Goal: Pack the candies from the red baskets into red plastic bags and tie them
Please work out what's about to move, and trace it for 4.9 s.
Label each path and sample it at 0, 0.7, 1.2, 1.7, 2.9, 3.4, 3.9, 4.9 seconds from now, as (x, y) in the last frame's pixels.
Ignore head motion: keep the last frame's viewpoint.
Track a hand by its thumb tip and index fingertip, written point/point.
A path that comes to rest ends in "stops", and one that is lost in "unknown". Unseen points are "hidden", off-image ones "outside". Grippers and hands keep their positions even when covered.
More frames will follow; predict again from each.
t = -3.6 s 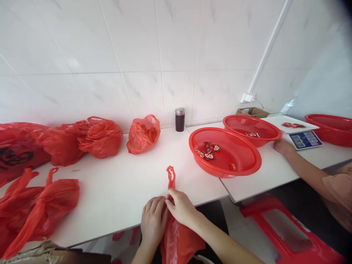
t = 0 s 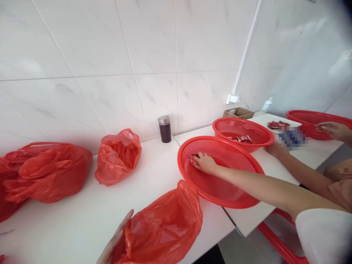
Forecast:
red plastic bag: (162, 229) (163, 231) (154, 223) (156, 216) (118, 241) (128, 213) (116, 221) (104, 222)
handful of wrapped candies: (194, 160) (160, 185) (159, 214) (161, 211) hidden hidden hidden hidden
left hand: (124, 228)/(131, 212) (133, 220)/(137, 204) (126, 211)/(126, 197) (136, 232)/(122, 224) (40, 237)/(58, 222) (55, 207)/(66, 208) unknown
right hand: (193, 163)/(192, 158) (154, 191)/(154, 183) (153, 227)/(149, 205) (220, 159)/(217, 154) (178, 164)/(167, 166) (148, 140)/(140, 139) (142, 157)/(135, 148) (119, 217)/(120, 206)

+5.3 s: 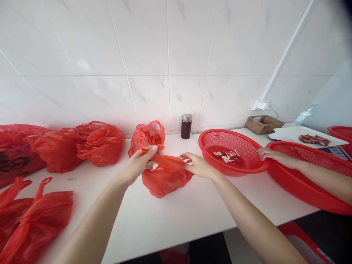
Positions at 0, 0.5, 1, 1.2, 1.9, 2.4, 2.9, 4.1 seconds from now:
red plastic bag: (165, 176) (160, 186) (172, 184) (171, 184) (159, 187) (160, 183) (160, 182) (154, 184)
left hand: (157, 145)/(160, 157) (163, 146)/(165, 156) (162, 162)/(169, 156) (153, 169)/(157, 173) (144, 175)/(146, 179) (144, 176)/(144, 180) (144, 176)/(143, 180) (115, 186)/(109, 179)
right hand: (183, 166)/(180, 158) (170, 161)/(166, 159) (169, 160)/(165, 163) (178, 156)/(178, 163) (170, 166)/(170, 168) (173, 165)/(175, 167) (174, 165)/(175, 166) (169, 152)/(169, 155)

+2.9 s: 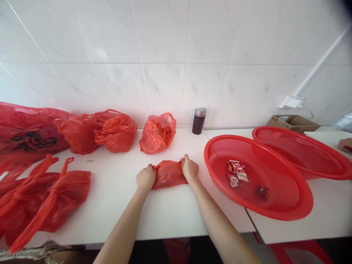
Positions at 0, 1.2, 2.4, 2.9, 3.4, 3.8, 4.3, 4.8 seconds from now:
red plastic bag: (168, 175) (163, 177) hidden (79, 188) stops
red plastic bag: hidden hidden hidden hidden hidden (148, 126) (147, 157) (163, 160)
red bag of spare bags: (158, 133) (158, 133) (158, 133) (158, 133) (158, 133) (159, 141) (169, 131) (169, 131)
left hand: (153, 167)/(152, 170) (126, 175)/(121, 167) unknown
right hand: (183, 159)/(184, 161) (182, 146)/(181, 150) (173, 179)/(170, 177) (173, 177)/(170, 178) (173, 171)/(169, 168) (150, 160)/(151, 150) (180, 151)/(177, 144) (183, 161)/(184, 156)

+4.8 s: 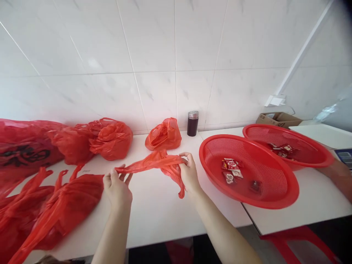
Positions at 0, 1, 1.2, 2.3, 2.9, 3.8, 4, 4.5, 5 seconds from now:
red plastic bag: (159, 163) (166, 196) (167, 192) (171, 201) (172, 215) (183, 198) (184, 198) (179, 202) (182, 202)
handful of wrapped candies: (230, 168) (230, 168) (230, 168) (230, 168) (230, 168) (226, 166) (225, 153) (183, 199) (185, 197)
white and dark wrapped candies: (246, 180) (246, 180) (246, 180) (246, 180) (246, 180) (246, 180) (246, 180) (246, 180) (234, 174)
left hand: (113, 169)/(113, 172) (154, 210)/(153, 203) (158, 195)/(154, 179) (153, 210)/(157, 199) (151, 211)/(154, 190) (165, 197)/(165, 182) (167, 198)/(165, 181) (170, 201)/(163, 181) (164, 195)/(155, 181)
right hand: (179, 163)/(180, 158) (181, 196)/(180, 177) (180, 195)/(172, 177) (197, 198)/(185, 177) (210, 211)/(192, 189) (227, 172)/(224, 166) (221, 159)/(219, 154) (183, 199)/(180, 178) unknown

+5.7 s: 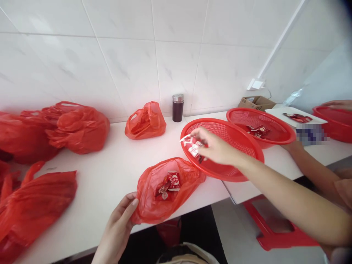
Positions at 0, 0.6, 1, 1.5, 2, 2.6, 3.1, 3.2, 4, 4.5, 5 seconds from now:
red plastic bag: (165, 191) (130, 206) (113, 200) (120, 199) (124, 189) (126, 180) (127, 185) (129, 192) (133, 175) (130, 187) (148, 189)
handful of wrapped candies: (168, 185) (144, 197) hidden hidden hidden hidden hidden hidden hidden hidden hidden
white and dark wrapped candies: (195, 149) (120, 209) hidden hidden hidden hidden hidden hidden hidden hidden hidden
left hand: (140, 200)/(141, 195) (51, 198)/(45, 202) (32, 180)/(20, 178) (45, 167)/(41, 163) (43, 151)/(44, 173) (32, 139)/(43, 134) (135, 160)/(137, 137) (143, 155)/(137, 156) (124, 136)/(136, 139) (136, 157)/(141, 158) (131, 162)/(138, 152)
right hand: (196, 150)/(190, 140) (180, 181)/(175, 185) (181, 156)/(176, 164) (177, 143)/(174, 151) (184, 136)/(162, 129) (185, 128)/(180, 138) (141, 130)/(134, 139) (126, 130)/(110, 137) (135, 145)/(139, 134) (135, 168)/(128, 163) (140, 158)/(137, 159)

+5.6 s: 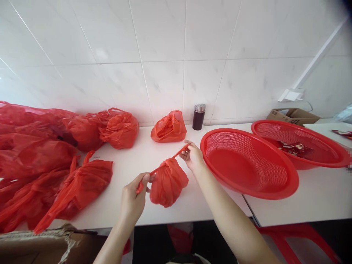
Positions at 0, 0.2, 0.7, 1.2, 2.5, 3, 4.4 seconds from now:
red plastic bag: (168, 183) (168, 181) (168, 181) (169, 174) (163, 174) (167, 181) (171, 191)
left hand: (149, 178)/(155, 178) (143, 186)/(149, 187) (153, 169)/(156, 173) (158, 164)/(157, 168) (137, 179)/(139, 188) (166, 176)/(162, 167) (166, 192)/(166, 184)
right hand: (186, 147)/(185, 142) (186, 148)/(185, 147) (175, 156)/(172, 160) (176, 155)/(178, 156) (182, 141)/(183, 143) (172, 138)/(173, 142) (176, 180)/(173, 181)

